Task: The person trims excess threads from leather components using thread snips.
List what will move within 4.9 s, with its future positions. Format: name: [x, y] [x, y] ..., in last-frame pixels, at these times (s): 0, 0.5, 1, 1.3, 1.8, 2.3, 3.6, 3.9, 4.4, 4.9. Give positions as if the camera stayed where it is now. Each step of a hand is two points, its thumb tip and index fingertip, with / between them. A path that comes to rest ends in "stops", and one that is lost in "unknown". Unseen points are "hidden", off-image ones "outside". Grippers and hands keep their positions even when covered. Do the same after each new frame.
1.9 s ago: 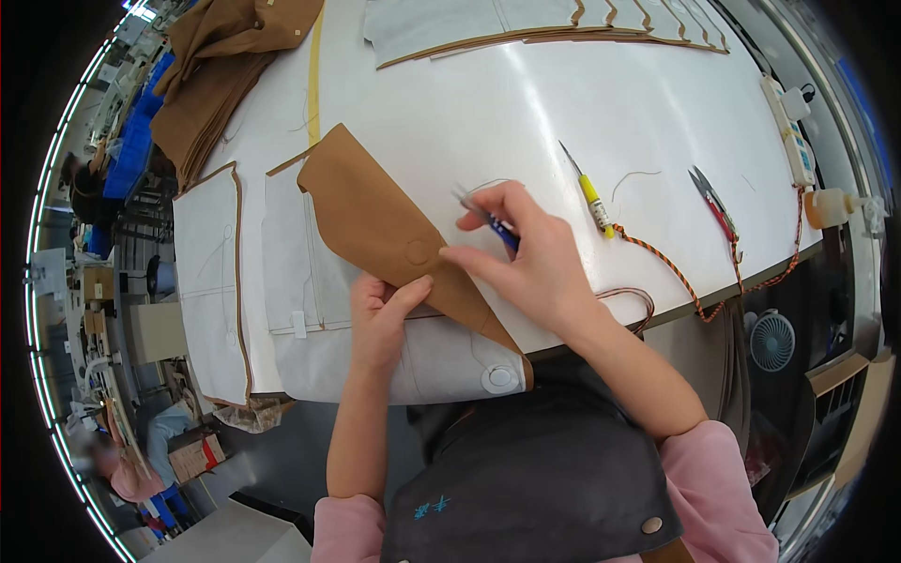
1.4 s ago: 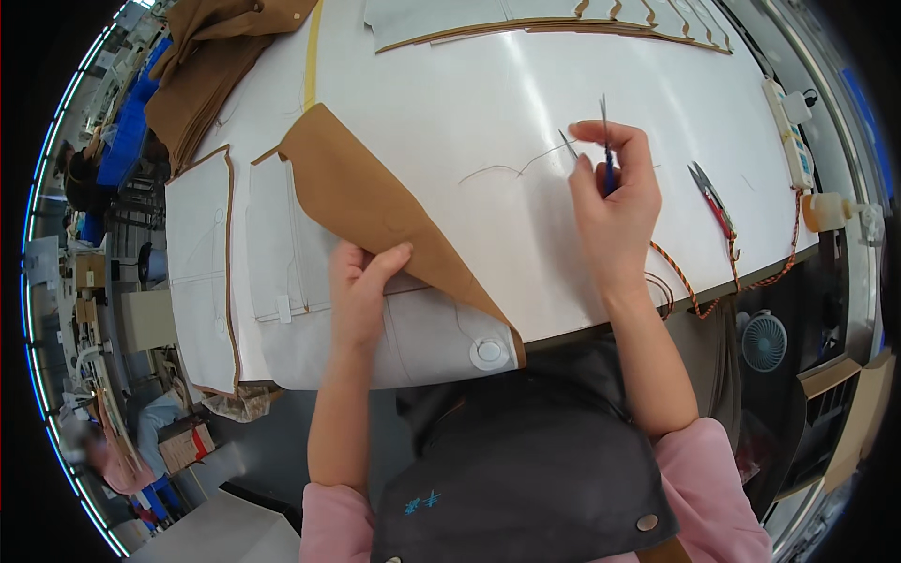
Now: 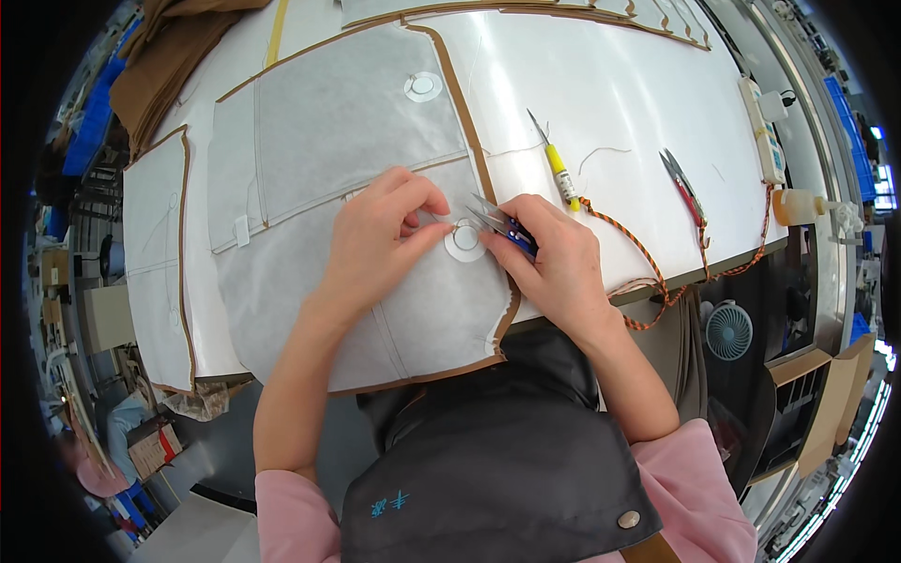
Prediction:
blue thread snips: [507, 228] [512, 226] [524, 245] [451, 313] [472, 271] [462, 265] [459, 272] [486, 278] [498, 232] [516, 292]
brown leather panel with grey backing: [355, 201] [359, 196] [358, 198] [348, 209] [334, 212] [328, 214] [324, 222] [323, 226] [342, 232] [347, 234]
left hand: [441, 223]/[433, 217] [446, 227]/[442, 220] [429, 221]/[429, 220] [430, 228]/[420, 235] [378, 235]/[391, 236] [378, 235]/[392, 237] [395, 264]/[373, 212] [402, 267]/[410, 234] [450, 284]/[449, 265] [453, 272]/[441, 277]
right hand: [487, 237]/[509, 224] [489, 237]/[513, 223] [491, 260]/[517, 250] [437, 323]/[442, 276] [439, 284]/[466, 258] [458, 264]/[479, 289] [444, 284]/[474, 276] [455, 291]/[478, 296] [464, 255]/[474, 272] [501, 304]/[518, 287]

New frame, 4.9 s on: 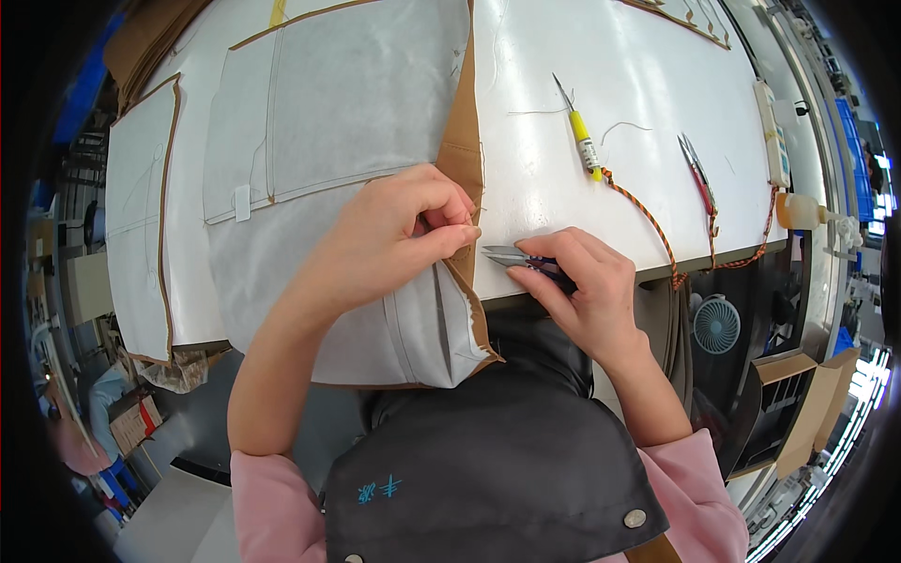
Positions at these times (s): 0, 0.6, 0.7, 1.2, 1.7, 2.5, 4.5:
blue thread snips: [528, 260] [516, 258] [517, 257] [521, 247] [509, 240] [536, 294] hidden
brown leather panel with grey backing: [349, 186] [353, 187] [354, 188] [350, 186] [351, 186] [373, 184] [393, 183]
left hand: [464, 234]/[450, 238] [458, 229]/[452, 233] [458, 229]/[452, 233] [454, 215]/[449, 221] [460, 204]/[452, 217] [313, 140]/[313, 134] [481, 229]/[483, 220]
right hand: [511, 272]/[531, 255] [505, 265]/[517, 249] [506, 264]/[519, 248] [502, 259]/[517, 242] [492, 250]/[511, 237] [499, 292]/[521, 265] unknown

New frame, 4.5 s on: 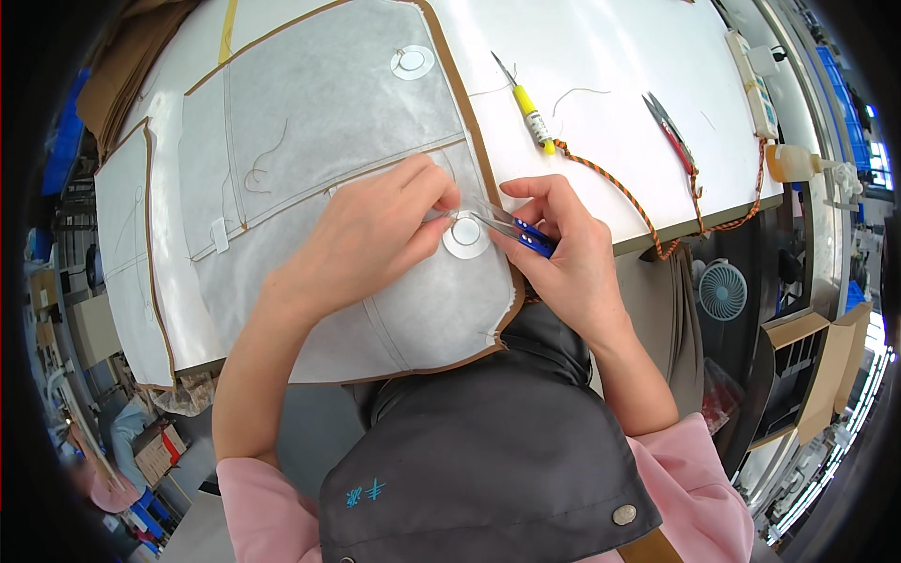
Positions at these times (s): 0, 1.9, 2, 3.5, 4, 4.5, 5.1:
blue thread snips: hidden [485, 241] [487, 239] [511, 228] [543, 227] [524, 326] [504, 205]
brown leather panel with grey backing: [342, 190] [336, 188] [334, 188] [330, 191] [332, 188] [336, 191] [247, 199]
left hand: [436, 222]/[435, 213] [418, 220]/[410, 215] [418, 217]/[410, 213] [187, 222]/[180, 213] [138, 389]/[117, 384] [451, 335]/[439, 262] [234, 320]/[253, 280]

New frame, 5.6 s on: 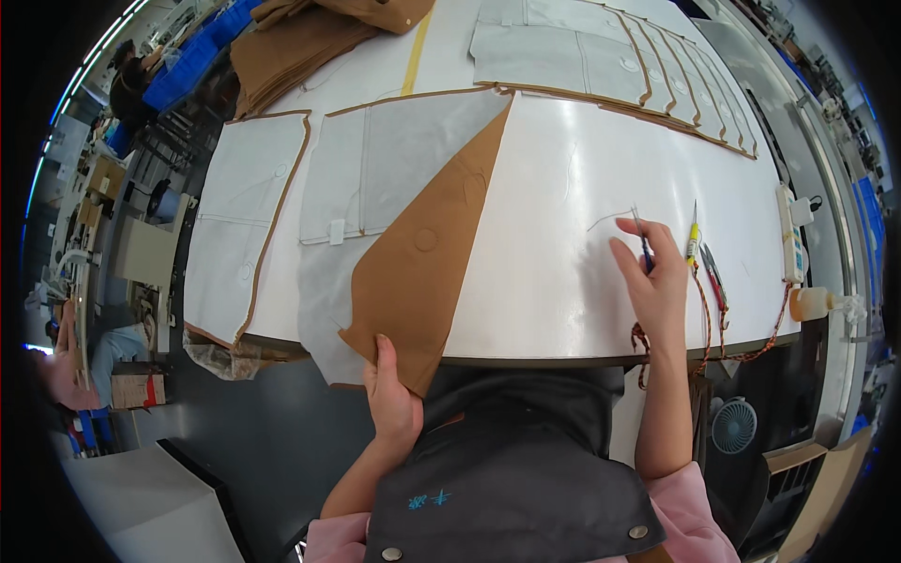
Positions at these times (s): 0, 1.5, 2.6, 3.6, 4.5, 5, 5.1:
blue thread snips: [645, 249] [562, 281] [608, 59] [593, 201] [579, 241] [554, 251] [565, 246]
brown leather panel with grey backing: [397, 236] [435, 237] [527, 43] stops
brown leather panel with grey backing: [242, 222] [242, 222] [242, 222] [275, 225] [473, 269] stops
left hand: [375, 336]/[388, 314] [324, 269]/[292, 237] [436, 40]/[422, 29] [312, 228]/[319, 219] [525, 239]/[522, 226] [518, 233]/[523, 219] [526, 240]/[525, 228]
right hand: [617, 244]/[630, 226] [534, 283]/[552, 235] [601, 64]/[609, 62] [572, 203]/[545, 198] [553, 246]/[573, 242] [545, 260]/[565, 253] [546, 253]/[565, 248]

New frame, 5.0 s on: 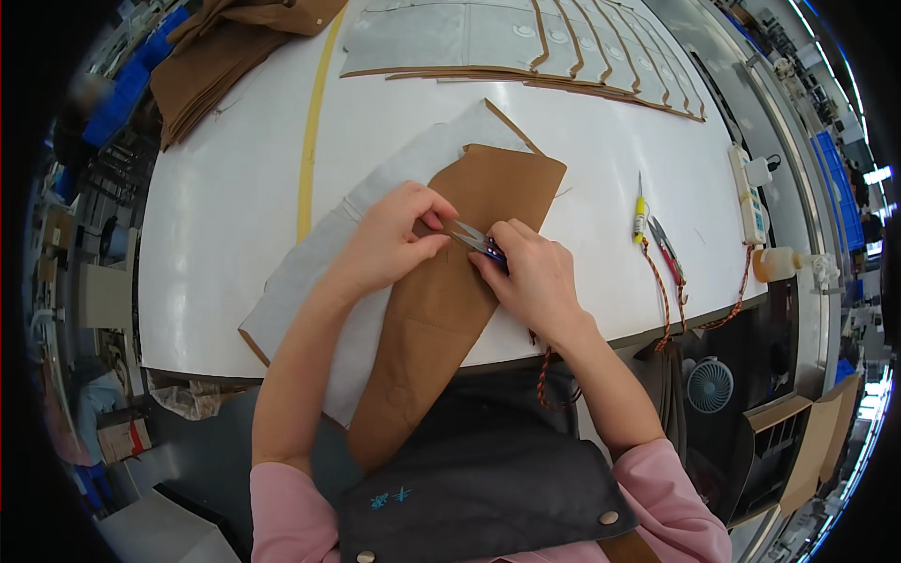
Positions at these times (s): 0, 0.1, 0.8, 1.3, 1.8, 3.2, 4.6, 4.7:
left hand: [443, 232]/[446, 217] [453, 239]/[450, 226] [445, 218]/[436, 220] [446, 219]/[436, 221] [408, 192]/[401, 193] [440, 242]/[432, 240] [413, 226]/[406, 203] [397, 219]/[389, 195]

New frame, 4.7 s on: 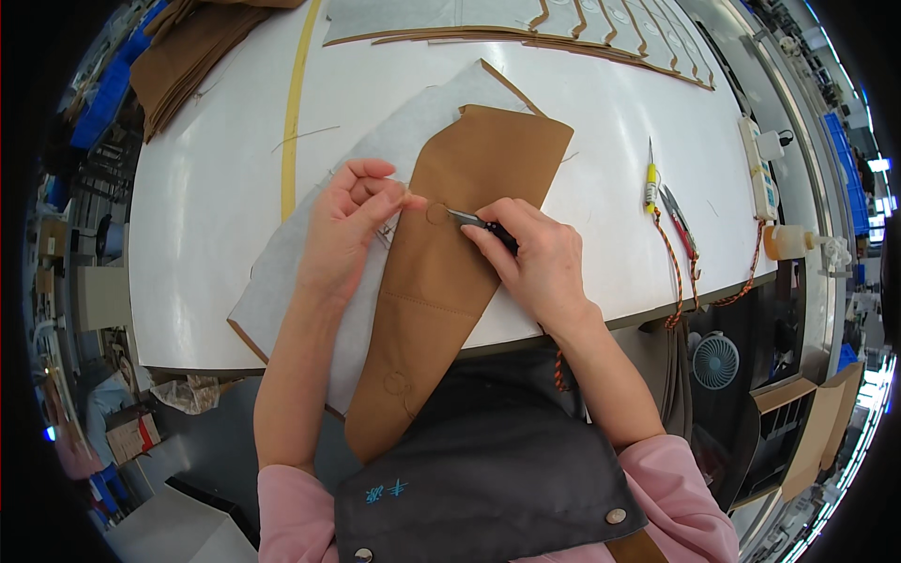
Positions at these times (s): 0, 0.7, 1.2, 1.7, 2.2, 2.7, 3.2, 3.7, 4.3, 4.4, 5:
blue thread snips: [490, 228] [531, 219] [509, 320] [506, 328] [511, 278] [484, 294] [498, 302] [482, 304] [506, 309] [501, 313] [498, 310]
brown leather panel with grey backing: [394, 251] [387, 238] [391, 227] stops
left hand: [388, 190]/[379, 165] [405, 287]/[382, 244] [425, 309]/[412, 264] [435, 321]/[428, 276] [441, 318]/[441, 312] [438, 314]/[432, 315] [435, 314]/[432, 314] [433, 315]/[430, 316] [442, 325]/[445, 305] [455, 319]/[456, 303] [441, 320]/[439, 320]
right hand: [471, 231]/[494, 226] [496, 232]/[520, 217] [485, 328]/[502, 319] [476, 342]/[497, 329] [490, 296]/[502, 262] [482, 303]/[481, 282] [485, 311]/[492, 294] [474, 306]/[484, 293] [491, 318]/[504, 306] [486, 323]/[501, 308] [493, 317]/[500, 297]

